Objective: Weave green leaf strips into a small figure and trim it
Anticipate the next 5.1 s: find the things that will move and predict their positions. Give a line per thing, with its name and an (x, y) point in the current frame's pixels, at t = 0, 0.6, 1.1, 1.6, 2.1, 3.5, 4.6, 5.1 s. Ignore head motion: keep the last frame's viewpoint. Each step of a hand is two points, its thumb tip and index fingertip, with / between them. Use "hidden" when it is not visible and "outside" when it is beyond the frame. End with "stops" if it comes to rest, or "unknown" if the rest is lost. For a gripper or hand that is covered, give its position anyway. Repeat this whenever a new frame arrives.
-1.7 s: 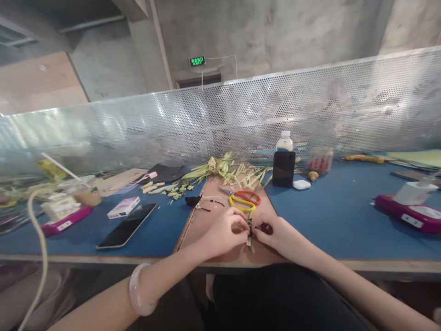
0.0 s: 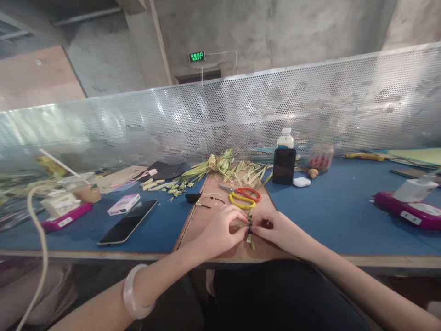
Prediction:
left hand: (247, 230)/(249, 227) (245, 230)/(249, 230) (241, 229)/(244, 228) (239, 224)/(239, 227) (248, 234)/(245, 233) (240, 229)/(236, 236) (246, 229)/(244, 232) (243, 224)/(240, 233)
right hand: (254, 230)/(256, 235) (254, 228)/(255, 234) (255, 228)/(254, 233) (256, 227)/(257, 234) (256, 228)/(256, 234) (262, 230)/(262, 237) (257, 228)/(255, 230) (264, 230)/(258, 231)

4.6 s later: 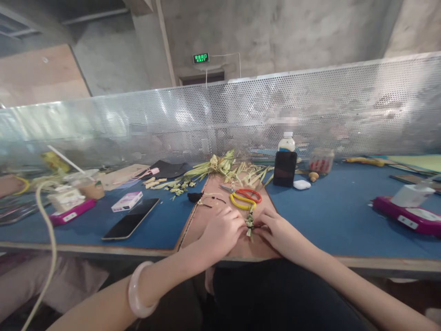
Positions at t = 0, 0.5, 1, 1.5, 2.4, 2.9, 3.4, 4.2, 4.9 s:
left hand: (247, 228)/(245, 232) (244, 224)/(241, 232) (243, 226)/(240, 234) (249, 238)/(247, 242) (251, 232)/(250, 229) (252, 230)/(250, 229) (249, 232)/(245, 217) (250, 233)/(246, 217) (247, 229)/(249, 214)
right hand: (257, 228)/(255, 229) (264, 230)/(258, 231) (261, 235)/(256, 236) (260, 230)/(256, 232) (262, 232)/(252, 224) (256, 230)/(246, 226) (250, 226)/(241, 217) (252, 221)/(244, 217) (254, 231)/(254, 234)

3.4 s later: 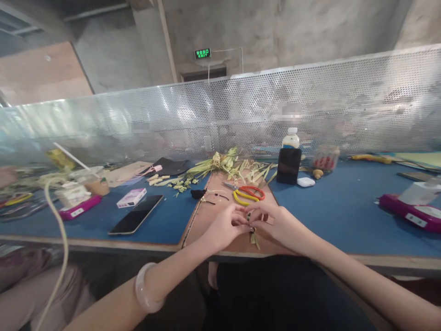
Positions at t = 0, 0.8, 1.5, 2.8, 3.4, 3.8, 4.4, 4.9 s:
left hand: (253, 228)/(248, 213) (254, 229)/(250, 213) (250, 225)/(253, 210) (253, 229)/(257, 229) stops
right hand: (254, 222)/(245, 213) (256, 217)/(248, 214) (257, 227)/(257, 230) stops

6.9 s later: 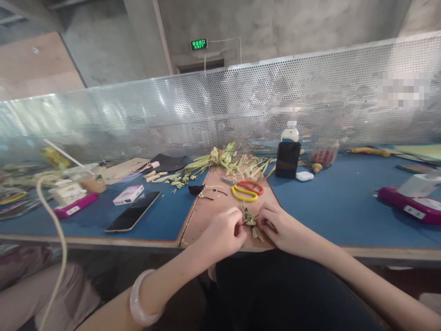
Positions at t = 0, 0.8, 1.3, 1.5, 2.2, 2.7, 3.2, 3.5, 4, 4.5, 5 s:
woven green leaf figure: (251, 222) (257, 225) (254, 227) (252, 224) (246, 211) (246, 224) (249, 228) (248, 225) (248, 226) (247, 233) (250, 237)
left hand: (239, 229)/(242, 232) (253, 228)/(259, 230) (249, 226)/(252, 229) (247, 222)/(250, 222) (238, 206)/(240, 209) (238, 216)/(244, 218) (251, 232)/(252, 225) (250, 233)/(254, 214) (246, 235)/(255, 216) (243, 215)/(251, 227) (258, 236)/(255, 234)
right hand: (266, 225)/(264, 230) (257, 225)/(258, 228) (257, 226)/(257, 228) (258, 226)/(254, 227) (259, 222)/(254, 223) (256, 227)/(256, 231) (260, 229)/(254, 231) (258, 231)/(248, 223) (256, 222)/(255, 230) (249, 226)/(248, 232) (245, 226)/(259, 245)

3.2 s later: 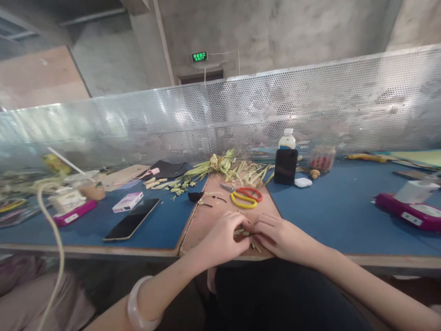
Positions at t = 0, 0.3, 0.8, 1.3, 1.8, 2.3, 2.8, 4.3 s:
woven green leaf figure: (248, 236) (247, 233) (248, 234) (246, 241) (250, 245) (250, 248) (249, 245) (250, 244)
left hand: (250, 240)/(252, 233) (250, 241)/(253, 222) (245, 244)/(254, 223) (242, 223)/(250, 235) (258, 245)/(254, 242) (255, 245)/(254, 244) (249, 234)/(253, 242) (251, 237)/(251, 241)
right hand: (259, 236)/(253, 239) (257, 239)/(248, 231) (256, 230)/(254, 238) (249, 234)/(248, 240) (245, 234)/(259, 253) (253, 241)/(249, 241) (255, 235)/(253, 244) (240, 200)/(250, 200)

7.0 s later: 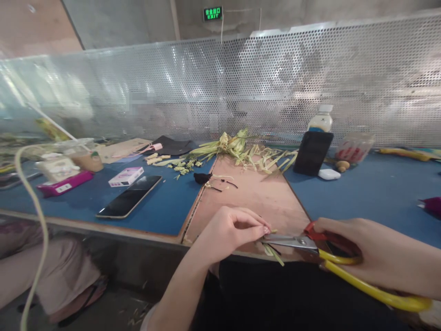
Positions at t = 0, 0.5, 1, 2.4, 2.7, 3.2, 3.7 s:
woven green leaf figure: (269, 246) (269, 246) (269, 245) (268, 247) (267, 248) (259, 251) (258, 245)
red and yellow handled scissors: (331, 255) (327, 252) (323, 249) hidden hidden hidden (325, 211)
left hand: (269, 230)/(275, 235) (271, 231)/(276, 236) (271, 233)/(277, 236) (271, 236)/(277, 238) (271, 236)/(277, 238) (263, 217)/(268, 219) (188, 235)/(179, 236)

